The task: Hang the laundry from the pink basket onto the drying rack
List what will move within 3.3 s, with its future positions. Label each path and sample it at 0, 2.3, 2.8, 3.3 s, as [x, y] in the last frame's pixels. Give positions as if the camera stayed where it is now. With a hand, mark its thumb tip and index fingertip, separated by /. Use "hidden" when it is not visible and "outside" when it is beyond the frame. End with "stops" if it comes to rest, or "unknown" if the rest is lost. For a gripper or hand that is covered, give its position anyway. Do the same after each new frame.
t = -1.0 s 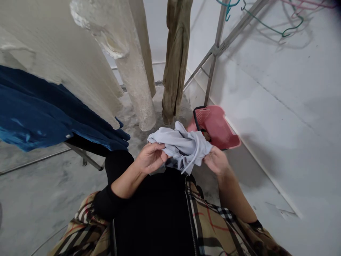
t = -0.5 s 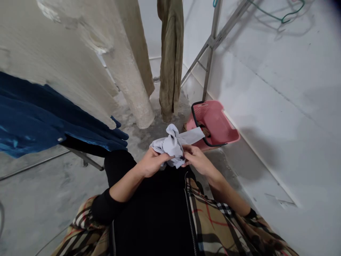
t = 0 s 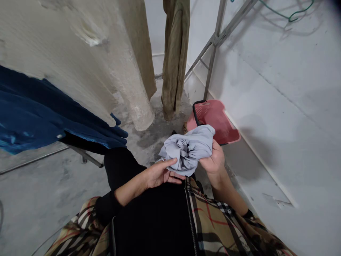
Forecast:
light grey shirt: [186, 149] hidden [172, 140] [177, 142]
turquoise clothes hanger: hidden outside [264, 5] [229, 157]
right hand: [202, 136]/[205, 138] outside [245, 92]/[241, 91] [231, 154]/[222, 154]

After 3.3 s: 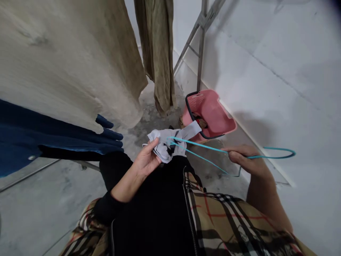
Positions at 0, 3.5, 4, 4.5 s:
light grey shirt: [168, 144] [183, 156] [187, 163] [175, 153]
turquoise clothes hanger: [224, 154] hidden [227, 154] [216, 153]
left hand: [160, 140]/[162, 136] [151, 200]/[158, 196] [174, 179]/[178, 177] [155, 168]/[163, 163]

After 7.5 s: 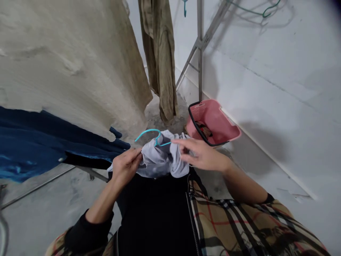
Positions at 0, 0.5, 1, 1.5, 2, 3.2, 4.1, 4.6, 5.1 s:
light grey shirt: [163, 156] [161, 154] [155, 174] [161, 186] [160, 178] [156, 187] [156, 179] [158, 177] [159, 167]
turquoise clothes hanger: [158, 143] [161, 139] [170, 173] [171, 212] [171, 209] [173, 207] [176, 204] [177, 204] [165, 180]
left hand: [141, 152]/[146, 150] [141, 149]/[147, 147] [100, 183]/[114, 185] [166, 154]/[176, 164] [146, 141]/[162, 150] [126, 191]/[151, 175] unknown
right hand: [180, 156]/[170, 143] [180, 143]/[183, 146] [193, 157]/[190, 156] [193, 184]/[190, 179] [192, 179]/[190, 177] [195, 183]/[193, 176] [193, 177]/[195, 176] [194, 174]/[195, 176] [195, 164]/[191, 165]

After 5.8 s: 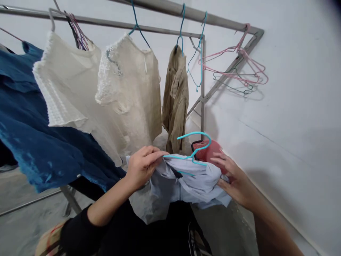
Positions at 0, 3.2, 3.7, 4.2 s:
light grey shirt: [186, 181] [184, 104] stops
red patterned garment: hidden hidden [204, 163] [220, 136]
left hand: [160, 156]/[168, 154] [185, 160]/[186, 158] [184, 161]/[186, 159] [186, 166]/[185, 158]

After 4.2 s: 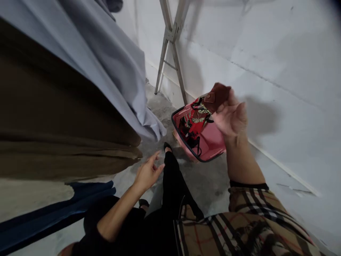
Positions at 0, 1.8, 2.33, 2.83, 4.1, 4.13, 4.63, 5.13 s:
red patterned garment: [201, 114] outside [137, 234] outside [52, 211] [53, 212] outside [123, 241]
right hand: [240, 101]/[225, 94] outside/[128, 245] [139, 221]/[138, 215] [151, 191]/[159, 189] unknown

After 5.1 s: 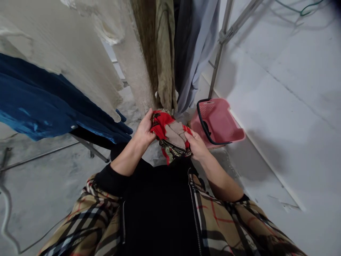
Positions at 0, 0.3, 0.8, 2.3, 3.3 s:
red patterned garment: [172, 135] [184, 143] [176, 140] [173, 133] [180, 123]
left hand: [157, 104]/[165, 116] [178, 136]/[173, 119] [173, 120]/[171, 120] [167, 126]/[162, 123] unknown
right hand: [182, 132]/[177, 131] [184, 121]/[182, 125] [182, 125]/[175, 126] [177, 106]/[170, 103] [221, 93]/[217, 92]

